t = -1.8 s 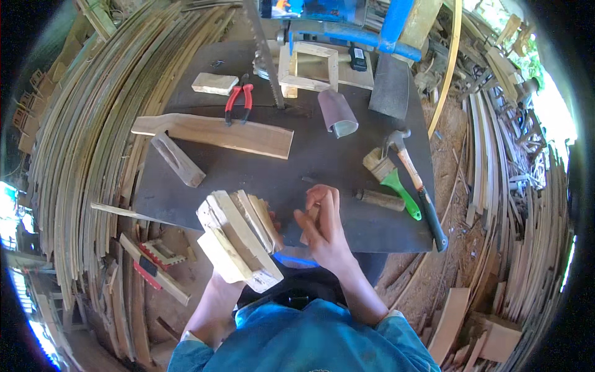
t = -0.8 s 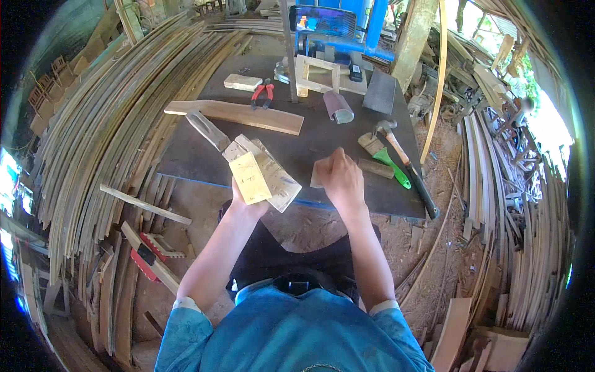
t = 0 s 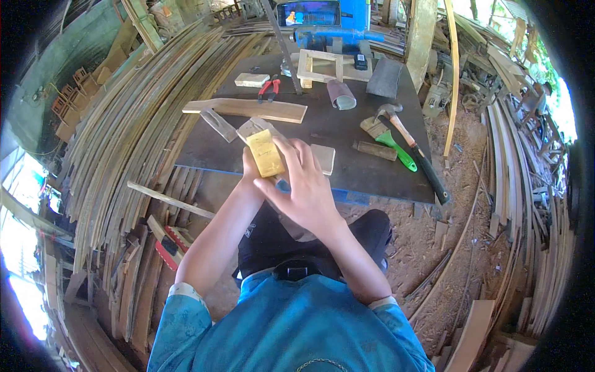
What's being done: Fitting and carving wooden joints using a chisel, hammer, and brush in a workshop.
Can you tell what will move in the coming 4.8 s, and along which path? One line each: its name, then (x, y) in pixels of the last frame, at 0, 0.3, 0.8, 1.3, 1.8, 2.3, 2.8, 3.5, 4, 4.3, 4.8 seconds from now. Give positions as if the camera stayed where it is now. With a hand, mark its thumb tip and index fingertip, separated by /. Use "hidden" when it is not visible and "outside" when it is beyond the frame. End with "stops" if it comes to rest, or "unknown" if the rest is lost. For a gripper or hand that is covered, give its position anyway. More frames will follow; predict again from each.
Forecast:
small yellow wooden block: (265, 153) (286, 135) (290, 126) (284, 123) (278, 114) stops
bunch of brown wooden blocks: (262, 133) (272, 141) (277, 146) (281, 144) (281, 145) (270, 142) (254, 139) stops
flat square pale wooden block: (323, 159) (323, 159) (323, 159) (323, 159) (323, 159) (323, 159) (323, 159) (317, 162) (291, 153) (288, 149) (280, 152)
left hand: (252, 142)/(277, 137) (259, 134)/(283, 130) (235, 135)/(266, 139) (245, 158)/(252, 148) (259, 169)/(252, 152) (259, 164)/(251, 145) (251, 159)/(239, 139) (276, 175)/(237, 135) (273, 170)/(239, 134) (271, 168)/(245, 134) (266, 173)/(246, 134)
right hand: (263, 181)/(284, 139) (293, 156)/(303, 132) (303, 147)/(318, 133) (298, 163)/(319, 131) (301, 176)/(309, 145) (287, 175)/(293, 144) (277, 171)/(276, 140) (318, 180)/(321, 147) (286, 170)/(289, 138) (282, 160)/(289, 135) (269, 151)/(280, 142)

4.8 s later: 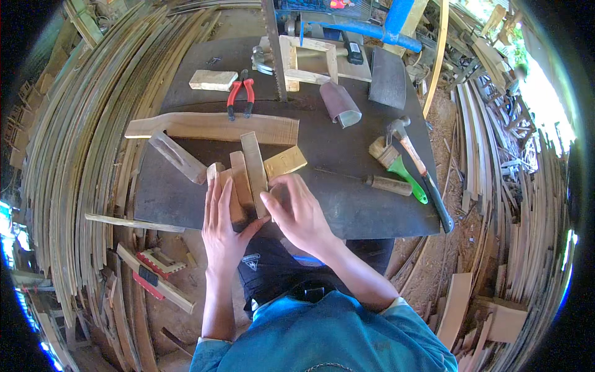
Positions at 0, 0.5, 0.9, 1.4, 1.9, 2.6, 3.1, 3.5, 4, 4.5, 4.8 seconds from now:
small yellow wooden block: (284, 163) (284, 163) (287, 164) (293, 169) (299, 169) (324, 179) (338, 185) (345, 187) (338, 225) (338, 214) (329, 212)
left hand: (261, 219)/(229, 178) (272, 228)/(236, 179) (274, 223)/(247, 182) (266, 217)/(249, 181) unknown
right hand: (265, 200)/(275, 181) (260, 193)/(279, 159) (295, 178)/(301, 152) (302, 182)/(297, 150) (305, 183)/(306, 153) (330, 194)/(337, 168) (350, 193)/(349, 176) (360, 192)/(354, 178) (354, 211)/(348, 189) (371, 197)/(355, 191) (390, 203)/(376, 197)

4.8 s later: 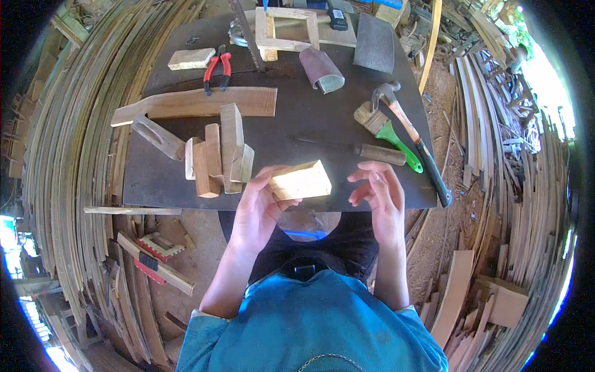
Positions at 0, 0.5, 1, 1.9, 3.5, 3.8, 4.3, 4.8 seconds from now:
small yellow wooden block: (300, 181) (294, 162) (271, 178) (254, 206) (252, 253) (247, 264) (252, 263) (241, 270)
green-handled paintbrush: (387, 133) (387, 133) (386, 133) (363, 101) (341, 235) (330, 151) (338, 199) (315, 179)
left hand: (262, 172)/(285, 167) (268, 178)/(277, 162) (242, 202)/(263, 173) (251, 243)/(257, 193) (254, 278)/(250, 239) (252, 289)/(245, 248) (256, 287)/(249, 248) (250, 292)/(240, 256)
right hand: (376, 172)/(361, 166) (395, 191)/(397, 178) (410, 165)/(418, 152) (396, 139)/(385, 140) (414, 269)/(372, 260) (399, 159)/(359, 164) (417, 205)/(374, 214) (354, 153)/(341, 178)

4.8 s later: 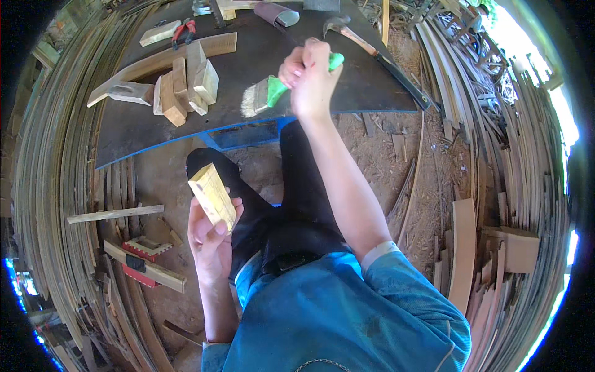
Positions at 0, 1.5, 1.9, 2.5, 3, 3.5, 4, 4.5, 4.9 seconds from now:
small yellow wooden block: (213, 198) (349, 98) (329, 64) (280, 55) (273, 47) (287, 57) (328, 63) (354, 79) (357, 85)
green-handled paintbrush: (282, 86) (419, 106) (378, 47) (393, 66) (368, 80) (365, 46) (449, 113) (441, 112) (448, 152)
left hand: (224, 223)/(212, 187) (337, 114)/(340, 88) (321, 72)/(324, 59) (272, 61)/(270, 51) (264, 53)/(260, 49) (276, 64)/(272, 56) (316, 70)/(314, 54) (345, 94)/(353, 73) (352, 104)/(360, 80)
right hand: (310, 39)/(304, 65) (460, 79)/(456, 104) (408, 16)/(403, 38) (407, 29)/(408, 52) (364, 44)/(378, 63) (383, 16)/(387, 34) (474, 105)/(474, 128) (475, 116)/(469, 132) (448, 129)/(449, 131)

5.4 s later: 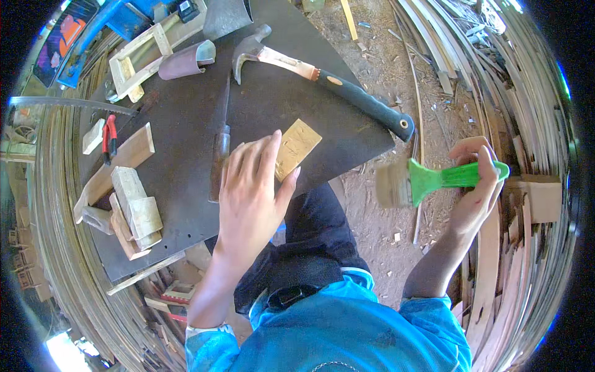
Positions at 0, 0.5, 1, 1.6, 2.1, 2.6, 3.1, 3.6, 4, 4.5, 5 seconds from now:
small yellow wooden block: (295, 149) (400, 155) (439, 160) (428, 148) (419, 149) (407, 152) (411, 173) (398, 137) (409, 163) (405, 159) (397, 145)
green-handled paintbrush: (431, 180) (500, 188) (501, 219) (489, 203) (477, 193) (496, 195) (486, 202) (477, 200) (468, 211) (469, 209) (485, 202)
left hand: (292, 171)/(279, 133) (395, 176)/(384, 138) (429, 172)/(424, 151) (415, 154)/(417, 148) (407, 151)/(412, 146) (412, 168)/(410, 146) (408, 179)/(412, 159) (395, 129)/(401, 145) (405, 143)/(417, 158) (400, 138)/(412, 154) (394, 132)/(402, 135)
right hand: (486, 149)/(457, 152) (512, 211)/(516, 216) (524, 243)/(522, 245) (514, 221)/(514, 225) (501, 221)/(507, 220) (529, 218)/(521, 215) (527, 215)/(522, 214) (512, 215)/(506, 213) (506, 228)/(503, 227) (500, 226)/(499, 230) (518, 219)/(511, 221)

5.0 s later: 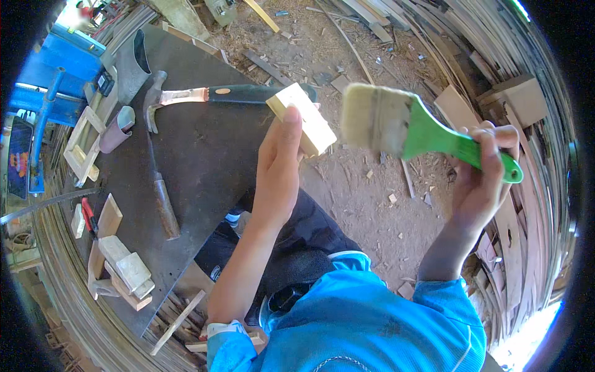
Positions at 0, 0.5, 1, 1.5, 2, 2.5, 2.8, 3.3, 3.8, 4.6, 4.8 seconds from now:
small yellow wooden block: (302, 119) (300, 117) (292, 113) (285, 115) (268, 122) (230, 219) (204, 259) (174, 267) (165, 240) (142, 203) (146, 206)
green-handled paintbrush: (428, 132) (407, 134) (411, 136) (415, 136) (387, 135) (335, 136) (176, 139) (127, 140) stops
wooden-handled chisel: (159, 182) (159, 182) (159, 182) (159, 182) (159, 182) (159, 182) (159, 182) (159, 182) (194, 151) (252, 197) (250, 197)
left hand: (284, 111)/(310, 106) (287, 109)/(306, 103) (279, 103)/(300, 104) (277, 103)/(295, 104) (244, 110)/(274, 103) (224, 226)/(217, 197) (214, 268)/(191, 247) (170, 275)/(172, 257) (165, 247)/(158, 234) (155, 204)/(132, 186) (161, 205)/(126, 194)
right hand: (483, 133)/(475, 139) (451, 136)/(450, 142) (469, 139)/(467, 143) (460, 137)/(464, 144) (422, 140)/(427, 145) (383, 105)/(370, 118) (184, 141)/(184, 121) (159, 209)/(152, 166) (207, 177)/(201, 134) (269, 220)/(256, 199) (269, 223)/(256, 199)

